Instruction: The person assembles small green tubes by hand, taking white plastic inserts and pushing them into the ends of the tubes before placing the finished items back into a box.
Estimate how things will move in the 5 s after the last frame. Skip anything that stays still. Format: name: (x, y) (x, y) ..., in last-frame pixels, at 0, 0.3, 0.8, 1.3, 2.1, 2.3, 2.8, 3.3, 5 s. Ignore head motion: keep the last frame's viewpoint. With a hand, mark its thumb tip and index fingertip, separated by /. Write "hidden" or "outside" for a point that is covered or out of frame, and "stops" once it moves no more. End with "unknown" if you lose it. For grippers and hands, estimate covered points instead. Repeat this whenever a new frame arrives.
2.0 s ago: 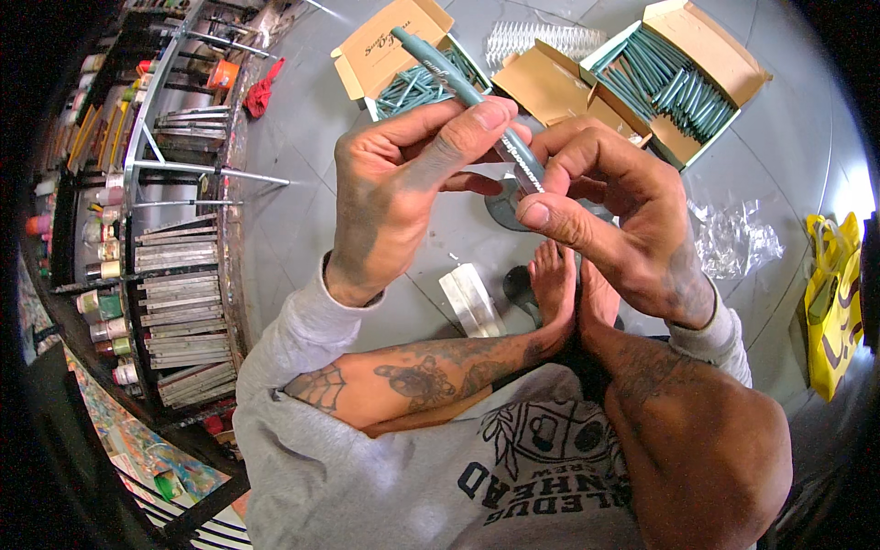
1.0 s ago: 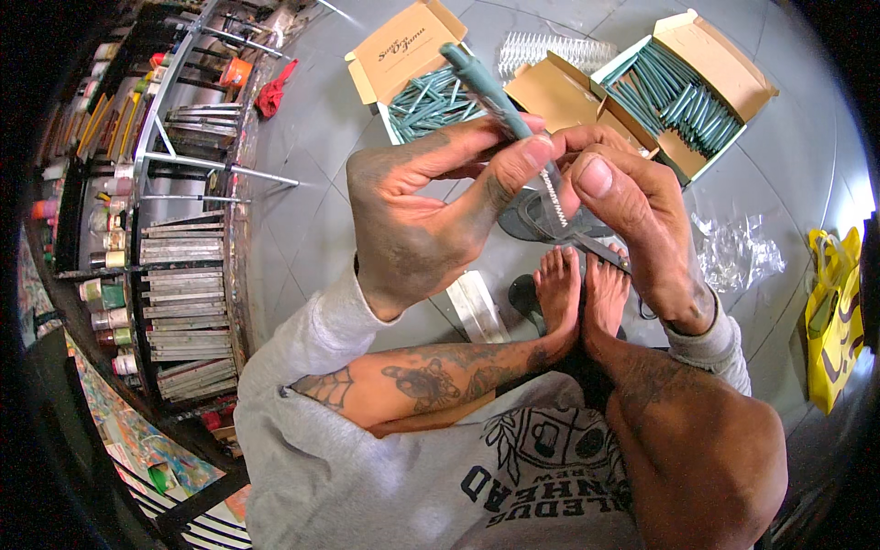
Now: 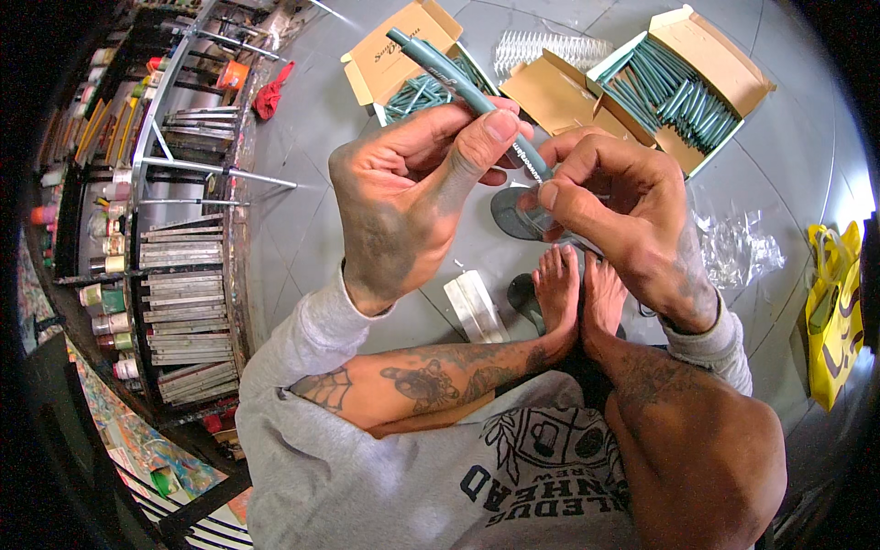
green pen with white lettering: (478, 103) (474, 100) (479, 108) (474, 104) (465, 100) (460, 100) (469, 97) stops
left hand: (502, 125)/(512, 114) (500, 116)/(510, 110) (487, 102)/(514, 116) (481, 95)/(507, 112) (485, 120)/(510, 110) (482, 118)/(509, 109) (497, 114)/(509, 107) (509, 119)/(517, 108) (504, 104)/(507, 103)
right hand: (547, 197)/(558, 205) (550, 185)/(561, 196) (566, 179)/(565, 191) (560, 177)/(569, 186) (547, 196)/(560, 190) (553, 197)/(567, 193) (571, 190)/(571, 189) (580, 184)/(586, 189) (594, 196)/(605, 197)

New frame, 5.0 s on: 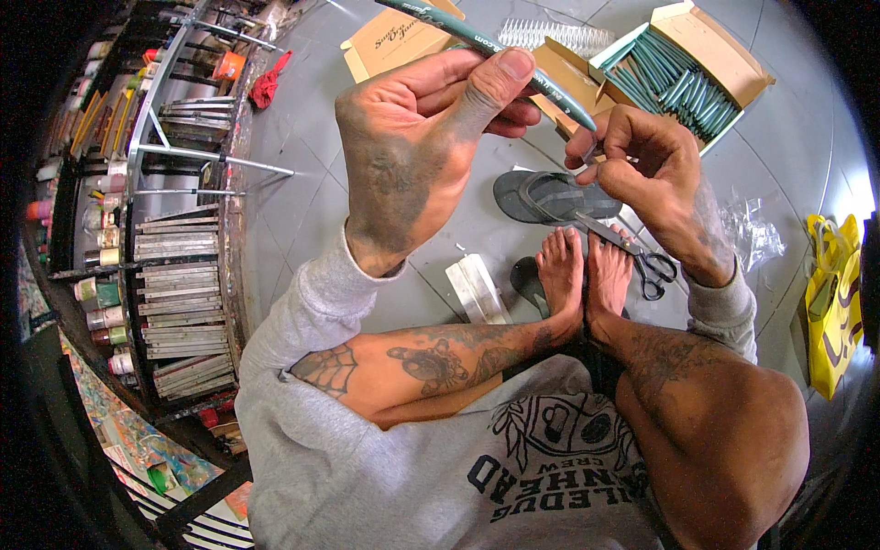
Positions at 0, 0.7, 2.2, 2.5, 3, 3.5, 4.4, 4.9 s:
green pen with white lettering: (498, 54) (503, 72) (536, 102) (537, 107) (545, 116) (517, 82) (500, 70) (504, 71)
left hand: (531, 63)/(527, 68) (520, 73)/(529, 85) (543, 101)/(553, 125) (534, 104)/(553, 125) (539, 114)/(561, 139) (523, 80)/(541, 107) (502, 67)/(522, 91) (509, 66)/(525, 96)
right hand: (608, 167)/(619, 168) (622, 110)/(610, 84) (544, 73)/(559, 59) (553, 82)/(551, 67) (558, 127)/(551, 91) (622, 18)/(619, 82) (607, 167)/(615, 179) (593, 151)/(607, 160)

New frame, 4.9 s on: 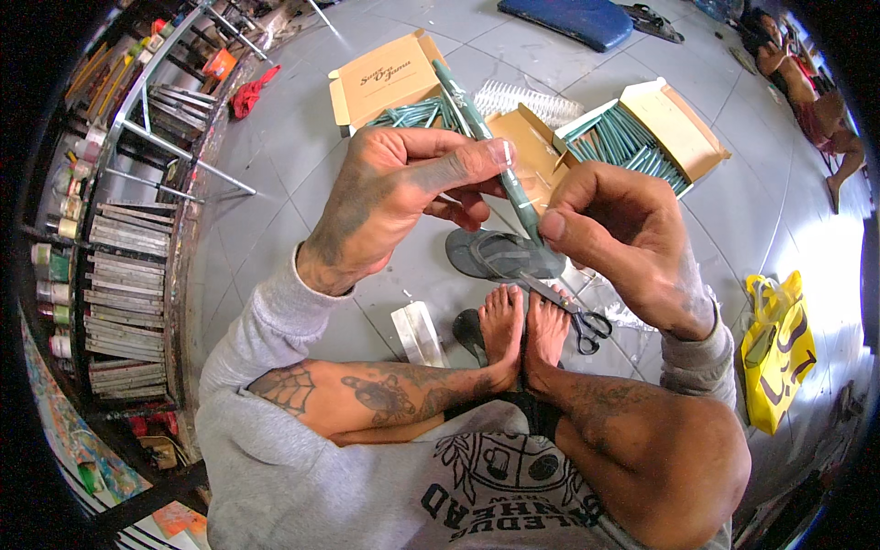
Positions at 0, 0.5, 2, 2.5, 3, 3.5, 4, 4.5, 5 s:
green pen with white lettering: (492, 148) (503, 164) (492, 162) (499, 168) (497, 167) (492, 161) (495, 162) (495, 160) (424, 98)
left hand: (499, 147)/(503, 170) (506, 179)/(514, 187) (500, 163)/(505, 187) (512, 188)/(509, 199) (509, 188)/(507, 198) (500, 175)/(503, 187) (494, 168)/(506, 190) (489, 154)/(512, 176) (479, 156)/(476, 115)
right hand: (552, 224)/(561, 232) (546, 189)/(530, 159) (566, 173)/(568, 154) (538, 133)/(538, 117) (540, 141)/(543, 127) (540, 202)/(532, 158) (531, 197)/(520, 171) (508, 185)/(506, 143) (543, 181)/(537, 118)

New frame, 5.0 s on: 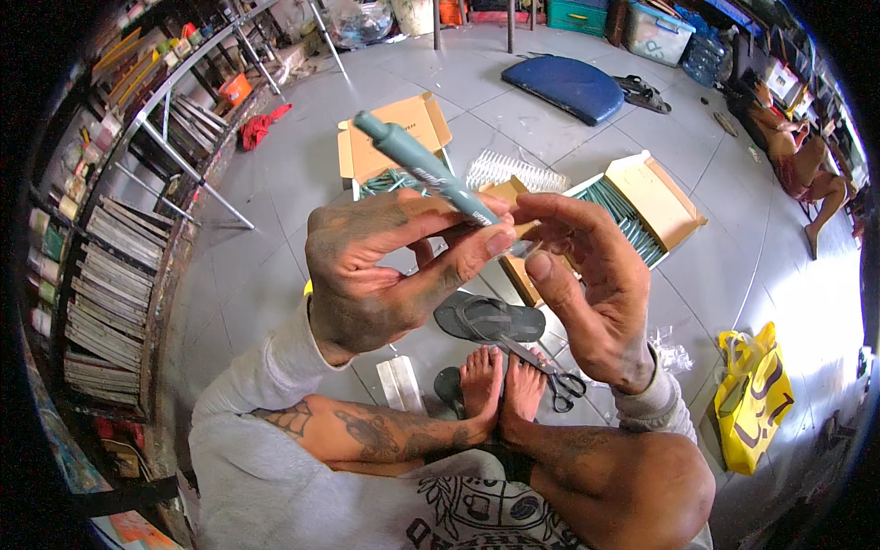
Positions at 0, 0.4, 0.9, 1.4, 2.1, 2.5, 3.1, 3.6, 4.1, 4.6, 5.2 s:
green pen with white lettering: (451, 188) (436, 186) (435, 182) (445, 235) (471, 243) (453, 196) (460, 170) (453, 171) (460, 179) (453, 176) (402, 161)
clear transfer film strip: hidden hidden hidden hidden hidden hidden (482, 230) (488, 243) (477, 242) (476, 246) (554, 351)
left hand: (489, 240)/(488, 206) (469, 212)/(475, 193) (471, 215)/(476, 195) (490, 249)/(489, 215) (516, 269)/(510, 229) (508, 241)/(502, 204) (489, 206)/(498, 202) (492, 208)/(499, 197) (482, 205)/(494, 195) (468, 195)/(480, 184) (450, 186)/(450, 159)
right hand: (534, 261)/(534, 210) (524, 263)/(546, 249) (524, 268)/(546, 255) (512, 275)/(543, 248) (527, 261)/(548, 248) (529, 282)/(550, 243) (525, 265)/(550, 234) (528, 300)/(535, 279) (523, 330)/(521, 296) (518, 340)/(513, 307) (523, 347)/(525, 318)

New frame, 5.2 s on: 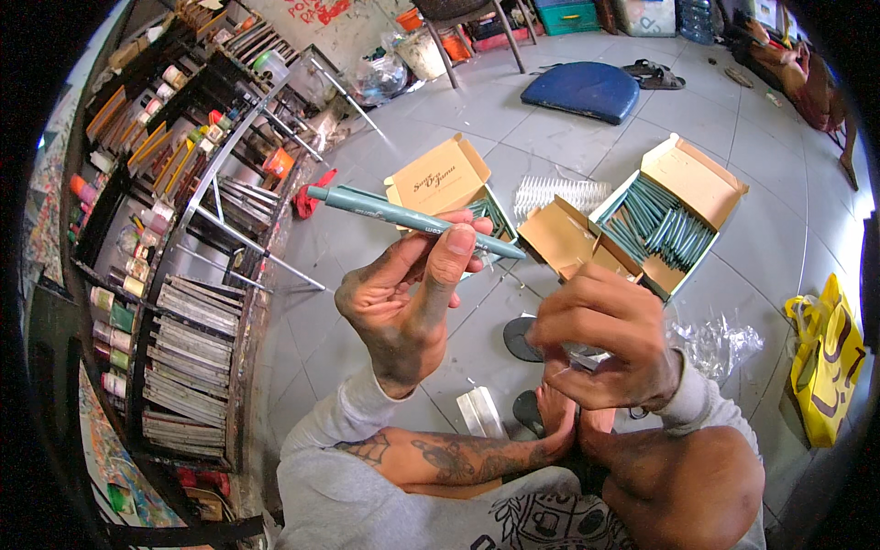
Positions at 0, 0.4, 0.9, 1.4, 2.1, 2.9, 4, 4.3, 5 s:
green pen with white lettering: (419, 223) (436, 238) (437, 233) (462, 219) (504, 233) (489, 273) (523, 286) (538, 288) (539, 289)
clear transfer film strip: (583, 357) (506, 273) hidden hidden hidden hidden hidden hidden (551, 294)
left hand: (460, 235)/(460, 211) (481, 249)/(474, 229) (486, 251)/(480, 226) (496, 250)/(497, 238) (521, 268)/(515, 248) (501, 280)/(498, 264) (510, 283)/(536, 300) (521, 326)/(543, 300) (512, 324)/(539, 315)
right hand: (557, 359)/(548, 332) (520, 302)/(532, 283) (532, 278)/(535, 279) (537, 262)/(532, 282) (570, 275)/(549, 289) (555, 287)/(548, 281) (548, 295)/(550, 285) (554, 291)/(556, 284) (562, 280)/(559, 285)

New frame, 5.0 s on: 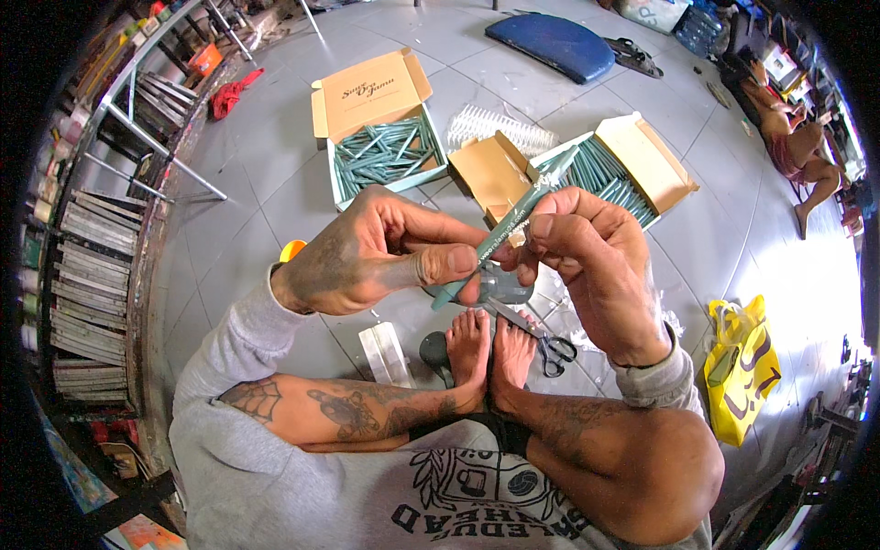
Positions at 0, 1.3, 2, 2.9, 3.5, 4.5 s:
green pen with white lettering: (506, 227) (463, 198) (483, 315) (492, 317) stops
left hand: (472, 266)/(496, 259) (418, 160)/(439, 146) (486, 268)/(496, 273) (497, 264)/(506, 271) (505, 263)/(514, 272) (506, 253)/(514, 265)
right hand: (539, 222)/(529, 227) (500, 268)/(493, 257) (550, 272)/(552, 266) (530, 294)/(529, 279) (532, 292)/(526, 275) (535, 291)/(534, 274)

